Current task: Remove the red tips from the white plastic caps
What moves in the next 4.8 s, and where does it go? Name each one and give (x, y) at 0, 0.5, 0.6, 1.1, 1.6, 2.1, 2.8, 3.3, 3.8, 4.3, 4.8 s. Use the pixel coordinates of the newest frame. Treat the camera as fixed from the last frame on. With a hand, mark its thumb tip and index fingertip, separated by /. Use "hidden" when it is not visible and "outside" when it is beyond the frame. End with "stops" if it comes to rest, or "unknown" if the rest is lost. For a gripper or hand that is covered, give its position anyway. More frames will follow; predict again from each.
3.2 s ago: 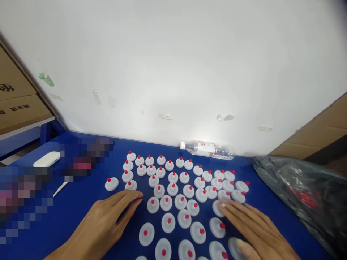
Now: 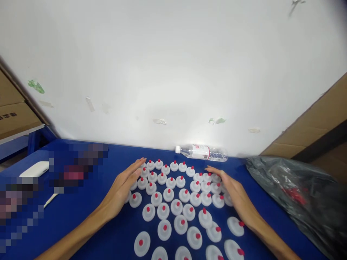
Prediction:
white plastic cap: (236, 226) (236, 226) (236, 226) (236, 226) (236, 226) (236, 226) (236, 226) (236, 226) (233, 196) (240, 191) (245, 190)
white plastic cap: (218, 201) (211, 208) stops
white plastic cap: (228, 199) (213, 196) stops
white plastic cap: (218, 186) (207, 184) stops
small red tip: (241, 224) (241, 224) (241, 224) (241, 224) (241, 224) (241, 224) (241, 224) (241, 224) (241, 188) hidden hidden
left hand: (140, 168)/(146, 159) (141, 171)/(146, 157) (134, 167)/(141, 154) (127, 173)/(134, 159) (128, 174)/(135, 159) (127, 174)/(135, 159) stops
right hand: (221, 173)/(206, 169) (221, 167)/(204, 167) (227, 166)/(210, 168) (222, 175)/(217, 179) (203, 213)/(207, 224) (200, 223)/(204, 225) (199, 228)/(204, 221) (229, 207)/(227, 210) (230, 198)/(230, 203) (239, 182)/(227, 190) (241, 183)/(247, 201)

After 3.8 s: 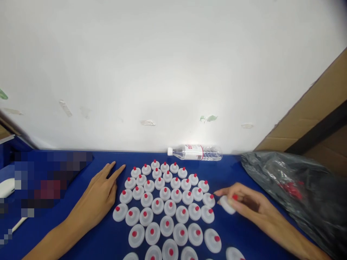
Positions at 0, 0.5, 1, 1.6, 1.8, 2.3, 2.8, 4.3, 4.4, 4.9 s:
white plastic cap: (228, 204) (236, 195) (240, 193) (245, 190) (237, 196) (234, 194) stops
white plastic cap: (235, 255) (235, 255) (235, 255) (235, 255) (235, 255) (234, 257) (242, 210) hidden hidden hidden
small red tip: (235, 197) hidden hidden (220, 199) (220, 199) (220, 199) (220, 199) (220, 199) (220, 199) hidden
small red tip: outside outside outside outside outside outside (244, 199) hidden hidden (219, 199)
right hand: (226, 203)/(226, 208) (235, 184)/(223, 192) (236, 185)/(244, 204) (236, 187)/(229, 181) (232, 188)/(227, 183) outside (234, 199)/(234, 211) (246, 200)/(254, 227) (239, 201)/(242, 217) (238, 202)/(225, 188)

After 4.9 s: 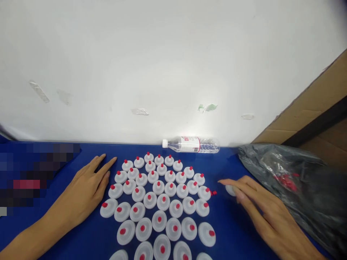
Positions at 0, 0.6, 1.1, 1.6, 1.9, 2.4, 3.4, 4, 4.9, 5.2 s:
white plastic cap: (207, 234) (207, 234) (229, 217) (237, 210) (241, 207) (249, 201) (237, 225) stops
white plastic cap: (202, 207) (202, 207) (202, 207) (202, 207) (202, 207) (202, 207) (202, 207) (237, 210) (249, 204) (253, 202)
small red tip: (211, 233) (211, 233) (245, 215) (235, 205) (230, 200) (223, 193) stops
small red tip: (205, 204) (205, 204) (205, 204) (205, 204) (205, 204) (205, 204) (205, 204) hidden hidden (236, 192)
right hand: (235, 196)/(221, 182) (221, 216)/(219, 207) (232, 214)/(232, 215) (251, 196)/(247, 218) (237, 193)/(243, 213) (234, 198)/(226, 189) (234, 213)/(222, 195) (233, 218)/(234, 203) (242, 195)/(237, 204) (235, 197)/(232, 197)

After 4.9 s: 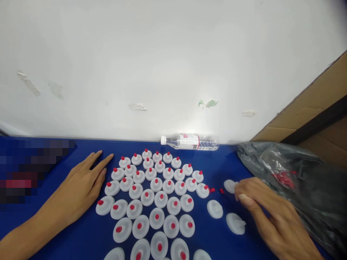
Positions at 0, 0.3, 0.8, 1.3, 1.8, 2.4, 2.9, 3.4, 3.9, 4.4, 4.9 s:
white plastic cap: (248, 202) (252, 200) (243, 200) (235, 200) (233, 206) stops
white plastic cap: (202, 191) (202, 191) (202, 191) (202, 191) (202, 191) (202, 191) (221, 194) (251, 186) (252, 192) (253, 198) (237, 185)
small red tip: hidden (235, 190) (210, 197) stops
small red tip: (206, 187) (206, 187) (206, 187) (206, 187) (206, 187) (206, 187) (227, 192) (248, 182) (240, 186) (234, 190) (223, 203)
right hand: (241, 193)/(235, 202) (234, 194)/(230, 194) (241, 188)/(226, 178) (232, 192)/(226, 184) (233, 194)/(227, 186) outside/(216, 186) (230, 215)/(222, 199) (244, 185)/(237, 181) (247, 185)/(245, 197) (230, 194)/(229, 189) (253, 180)/(240, 173)

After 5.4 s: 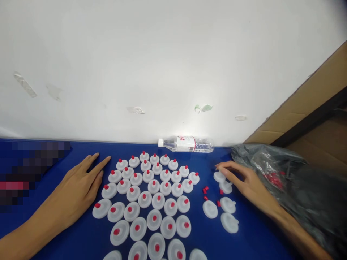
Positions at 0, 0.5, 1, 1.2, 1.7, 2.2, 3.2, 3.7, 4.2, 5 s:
white plastic cap: (220, 176) (212, 172) (212, 172) (212, 172) (219, 176) (221, 178) hidden hidden (221, 180) (221, 180)
white plastic cap: (194, 178) (194, 178) (194, 178) (194, 178) (194, 178) (194, 178) (219, 177) (224, 180) hidden hidden
small red tip: (197, 174) (197, 174) (197, 174) (197, 174) (197, 174) (197, 174) (215, 176) (225, 176) (231, 182) (233, 176)
right hand: (220, 167)/(217, 168) (227, 174)/(221, 180) (228, 176)/(215, 167) (229, 177)/(215, 166) (233, 175)/(217, 171) (231, 173)/(217, 175) (217, 176)/(212, 168) (224, 178)/(218, 177) (232, 181)/(228, 191) (230, 179)/(219, 175)

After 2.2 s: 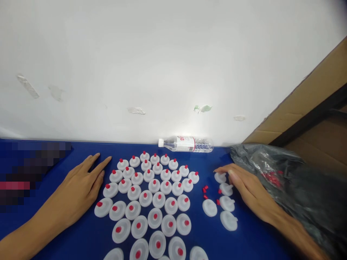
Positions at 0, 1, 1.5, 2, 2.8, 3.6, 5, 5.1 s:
white plastic cap: (194, 177) (218, 176) (223, 179) hidden hidden hidden hidden hidden
small red tip: (196, 173) (214, 175) (225, 175) (229, 180) (232, 175) hidden (237, 179) (233, 177)
right hand: (230, 172)/(216, 174) (216, 175)/(211, 167) (223, 177)/(217, 176) (230, 179)/(227, 189) (228, 177)/(218, 173) (233, 174)/(226, 181) (233, 179)/(231, 193) (230, 179)/(228, 189)

